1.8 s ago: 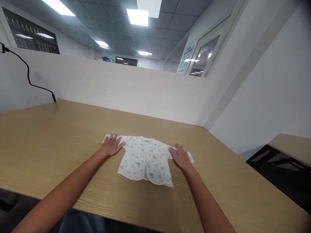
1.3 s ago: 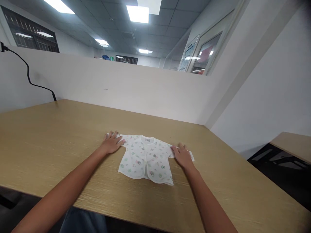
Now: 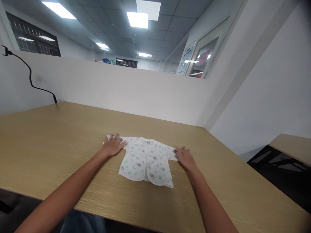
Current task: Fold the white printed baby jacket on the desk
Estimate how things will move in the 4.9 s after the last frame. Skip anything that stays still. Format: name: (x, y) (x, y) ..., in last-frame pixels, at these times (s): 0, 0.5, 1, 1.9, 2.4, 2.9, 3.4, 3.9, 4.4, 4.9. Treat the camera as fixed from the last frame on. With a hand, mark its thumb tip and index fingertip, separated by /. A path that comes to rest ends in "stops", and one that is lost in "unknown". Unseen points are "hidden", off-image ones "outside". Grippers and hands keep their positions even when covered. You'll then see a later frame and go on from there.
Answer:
left hand: (126, 142)/(122, 142) (124, 138)/(120, 140) (124, 135)/(128, 137) (108, 133)/(112, 132) (110, 129)/(117, 129) (114, 133)/(118, 134) (107, 131)/(110, 131) (120, 136)/(120, 132) (139, 159)/(139, 147) (139, 160)/(137, 148)

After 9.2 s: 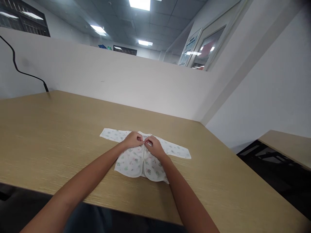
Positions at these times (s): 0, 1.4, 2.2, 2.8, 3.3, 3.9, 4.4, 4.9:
left hand: (141, 142)/(142, 144) (143, 141)/(143, 142) (143, 142)/(144, 143) (143, 142)/(144, 143) (141, 141)/(142, 143) (141, 142)/(142, 143) (142, 142)/(144, 142) (141, 149)/(143, 148)
right hand: (146, 143)/(145, 144) (146, 143)/(145, 143) (145, 143)/(146, 143) (146, 143)/(146, 144) (146, 143)/(145, 144) (146, 143)/(146, 142) (148, 144)/(145, 145) (150, 147)/(147, 147)

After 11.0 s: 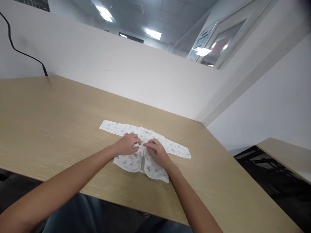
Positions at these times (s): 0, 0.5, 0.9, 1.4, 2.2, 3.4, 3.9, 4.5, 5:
left hand: (139, 146)/(141, 145) (139, 155)/(139, 157) (140, 155)/(140, 156) (140, 156)/(141, 157) (143, 156)/(142, 157) (139, 156)/(142, 157) (140, 156)/(142, 156) stops
right hand: (149, 147)/(144, 146) (144, 159)/(148, 159) (149, 158)/(149, 159) stops

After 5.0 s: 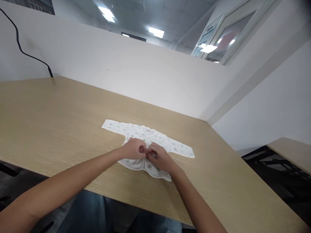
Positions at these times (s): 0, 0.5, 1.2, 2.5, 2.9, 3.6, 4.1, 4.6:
white printed baby jacket: (146, 150) (146, 149) (146, 149) (145, 149) (145, 149) (145, 148) (145, 149) (161, 123)
left hand: (144, 154)/(143, 154) (143, 155)/(141, 155) (142, 155)/(142, 155) (134, 134)/(135, 131) (132, 128)/(133, 129) (120, 126)/(119, 123) (117, 124)/(117, 124) (119, 101)/(118, 101)
right hand: (150, 155)/(149, 156) (150, 155)/(148, 156) (148, 153)/(149, 155) (162, 144)/(161, 141) (170, 143)/(168, 140) (184, 147)/(183, 146) (185, 146)/(185, 147) (223, 134)/(223, 135)

